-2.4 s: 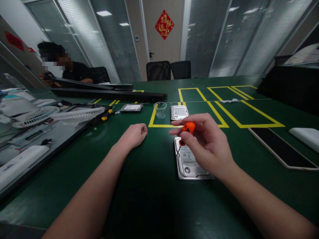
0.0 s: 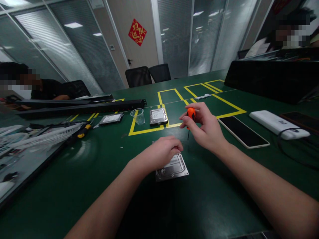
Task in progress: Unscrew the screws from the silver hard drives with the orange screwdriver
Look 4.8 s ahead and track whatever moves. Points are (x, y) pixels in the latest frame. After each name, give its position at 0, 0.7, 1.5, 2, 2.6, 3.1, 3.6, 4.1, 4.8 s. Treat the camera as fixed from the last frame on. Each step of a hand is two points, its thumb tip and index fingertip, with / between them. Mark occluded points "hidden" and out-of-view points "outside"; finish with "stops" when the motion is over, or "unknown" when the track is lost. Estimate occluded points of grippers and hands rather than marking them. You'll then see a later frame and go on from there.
orange and black screwdriver: (191, 117) (194, 114) (194, 113) (195, 114) (192, 118) (184, 125) (183, 125) (178, 129) (178, 128)
left hand: (179, 150)/(182, 153) (179, 151)/(180, 155) (178, 150)/(181, 154) (177, 153)/(182, 157) (177, 153)/(181, 155) (175, 152)/(179, 153) (175, 151)/(179, 153) (176, 150)/(178, 151) (157, 166)/(161, 147)
right hand: (182, 119)/(185, 110) (187, 115)/(189, 107) (188, 115)/(190, 106) (187, 115)/(190, 106) (188, 115)/(190, 109) (178, 125)/(179, 117) (178, 126)/(179, 117) (180, 124)/(171, 116) (184, 114)/(172, 116)

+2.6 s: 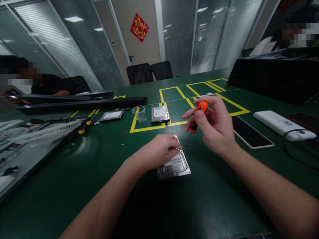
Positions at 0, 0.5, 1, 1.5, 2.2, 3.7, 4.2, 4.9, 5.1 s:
orange and black screwdriver: (198, 116) (188, 123) (188, 123) (183, 126) stops
left hand: (180, 151)/(183, 153) (177, 150)/(181, 152) (178, 150)/(181, 152) (178, 148)/(181, 150) (159, 164)/(163, 145) (162, 169)/(166, 148) stops
right hand: (194, 112)/(195, 106) (183, 123)/(184, 114) (182, 124)/(183, 115) (185, 121)/(175, 113) (189, 112)/(176, 114) (189, 111)/(178, 113) (187, 112)/(179, 114) (187, 114)/(180, 115) (181, 118)/(184, 114)

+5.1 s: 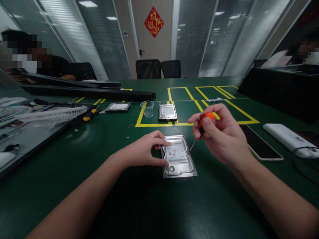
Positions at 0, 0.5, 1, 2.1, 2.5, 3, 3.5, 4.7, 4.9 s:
orange and black screwdriver: (202, 127) (203, 125) (203, 126) (202, 127) (203, 126) (202, 127) (203, 125) (205, 146) (188, 163)
left hand: (169, 168)/(172, 147) (169, 168)/(172, 147) (169, 168)/(173, 147) (169, 168)/(173, 148) (169, 168)/(173, 147) (169, 168)/(173, 147) (169, 168)/(173, 147) (168, 164)/(173, 144) (153, 134)/(154, 128)
right hand: (203, 118)/(205, 115) (201, 119)/(206, 115) (207, 115)/(204, 115) (212, 112)/(200, 115) (205, 118)/(204, 116) (205, 117)/(203, 114) (202, 120)/(203, 116) (184, 159)/(184, 147) (181, 186)/(176, 161)

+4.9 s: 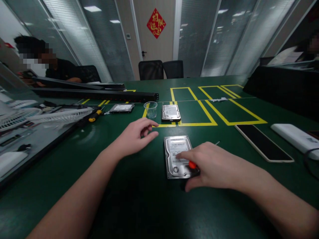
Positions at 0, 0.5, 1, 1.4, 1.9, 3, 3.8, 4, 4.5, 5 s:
orange and black screwdriver: (193, 164) (193, 160) (204, 144) (205, 141) (205, 140) (206, 141) (206, 141) (206, 141) (207, 141) (231, 114)
left hand: (158, 134)/(158, 129) (134, 137)/(131, 137) (140, 136)/(139, 137) (162, 163)/(164, 164) (166, 169)/(169, 172) (164, 169)/(168, 173) (165, 167)/(168, 171) (165, 166)/(167, 171) (165, 166)/(167, 171) (165, 166)/(168, 166)
right hand: (186, 187)/(180, 162) (186, 170)/(176, 149) (186, 149)/(185, 141) (188, 143)/(189, 140) (188, 142)/(189, 140) (188, 142)/(189, 140) (189, 142)/(190, 140) (188, 142)/(189, 140) (189, 142)/(190, 140) (224, 120)/(228, 105)

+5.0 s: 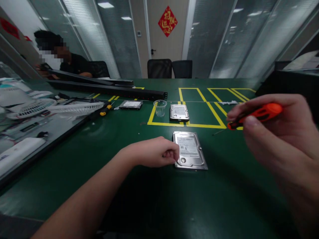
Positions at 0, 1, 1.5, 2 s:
orange and black screwdriver: (252, 117) (197, 143) (195, 144) (190, 143)
left hand: (173, 163)/(176, 164) (172, 171)/(178, 161) stops
right hand: (243, 122)/(249, 108) (194, 145)/(194, 133) (193, 147)/(192, 134) (187, 146)/(184, 128)

